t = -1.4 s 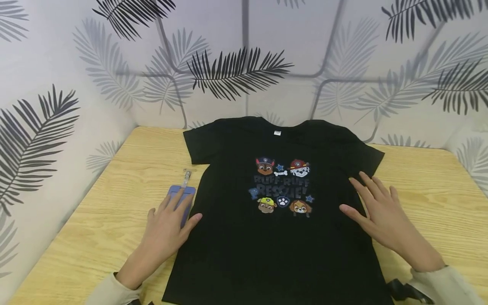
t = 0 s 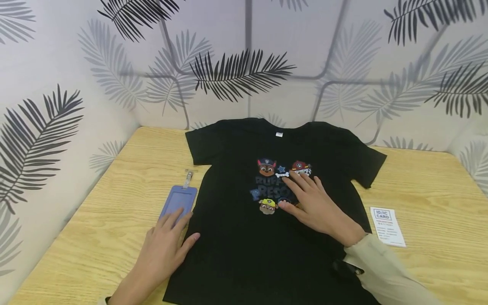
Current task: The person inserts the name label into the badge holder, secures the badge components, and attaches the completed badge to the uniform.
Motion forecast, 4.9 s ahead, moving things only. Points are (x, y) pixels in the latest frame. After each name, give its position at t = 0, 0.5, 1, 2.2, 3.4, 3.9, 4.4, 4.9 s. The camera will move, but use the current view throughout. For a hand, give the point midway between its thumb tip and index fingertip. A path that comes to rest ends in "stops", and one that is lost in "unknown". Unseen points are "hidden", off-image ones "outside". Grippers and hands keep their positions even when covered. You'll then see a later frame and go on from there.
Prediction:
left hand: (201, 217) (193, 221) (191, 225) (184, 223) (185, 220) (184, 215) stops
right hand: (280, 188) (264, 187) (248, 186) (210, 194) (193, 198) (188, 199) (194, 188) (198, 182)

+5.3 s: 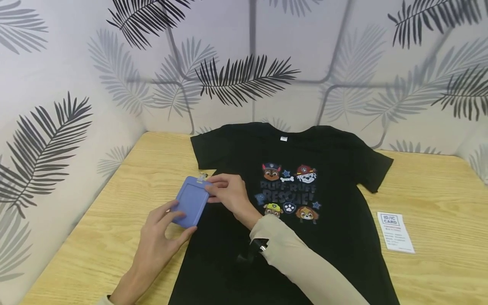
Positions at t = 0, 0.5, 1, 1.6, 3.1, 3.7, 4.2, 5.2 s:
blue plastic badge holder: (191, 202) (207, 203) (227, 207) (250, 215) (282, 243) (283, 246) (289, 248) (305, 245)
metal badge clip with clear strap: (203, 177) (215, 174) (231, 177) (252, 181) (279, 203) (280, 204) (283, 204) (283, 209)
left hand: (196, 218) (197, 211) (215, 212) (236, 219) (267, 195) (273, 193) stops
right hand: (210, 181) (224, 179) (241, 182) (261, 187) (290, 209) (290, 212) (293, 214) (295, 207)

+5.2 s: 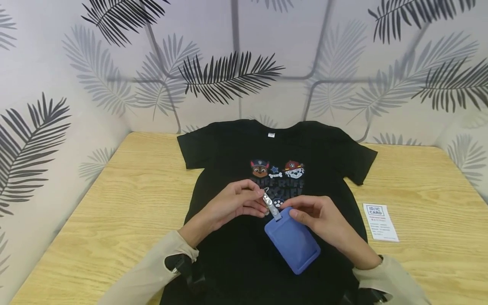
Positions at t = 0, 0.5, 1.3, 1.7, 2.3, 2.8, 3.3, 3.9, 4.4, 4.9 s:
blue plastic badge holder: (292, 241) (302, 233) (295, 212) (293, 199) (290, 211) (291, 208) (296, 206) (287, 209) (285, 206) (290, 203)
metal badge clip with clear strap: (271, 206) (275, 213) (278, 204) (281, 198) (286, 203) (287, 202) (284, 195) (281, 197) stops
left hand: (263, 192) (268, 205) (274, 202) (277, 201) (283, 203) (285, 201) (273, 199) (268, 199) (265, 197) (270, 192)
right hand: (283, 204) (286, 202) (296, 196) (292, 203) (294, 203) (293, 201) (300, 200) (297, 199) (281, 197) (285, 198)

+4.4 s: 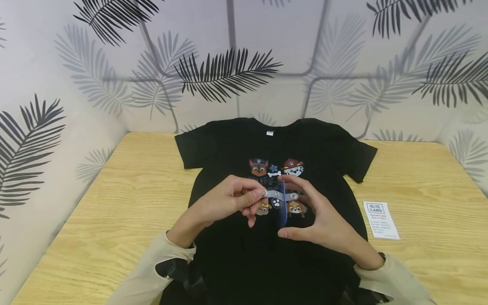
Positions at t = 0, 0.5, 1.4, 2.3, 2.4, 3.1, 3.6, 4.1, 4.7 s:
blue plastic badge holder: (284, 206) (288, 203) (302, 202) (318, 198) stops
metal badge clip with clear strap: (276, 195) (278, 196) (278, 199) (301, 219) stops
left hand: (263, 197) (268, 192) (266, 194) (291, 210) stops
right hand: (280, 197) (283, 198) (294, 198) (310, 192) stops

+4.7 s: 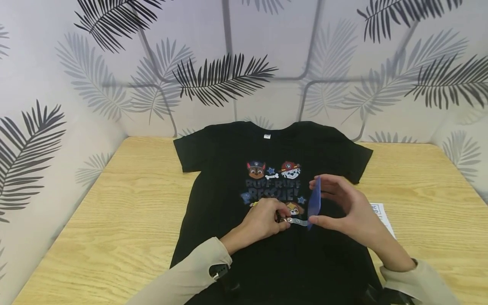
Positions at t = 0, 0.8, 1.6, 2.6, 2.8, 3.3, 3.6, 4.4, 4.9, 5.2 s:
blue plastic badge holder: (315, 202) (310, 196) (295, 195) stops
left hand: (287, 215) (285, 197) (272, 188) (268, 189) (266, 186) (266, 189) (265, 187) stops

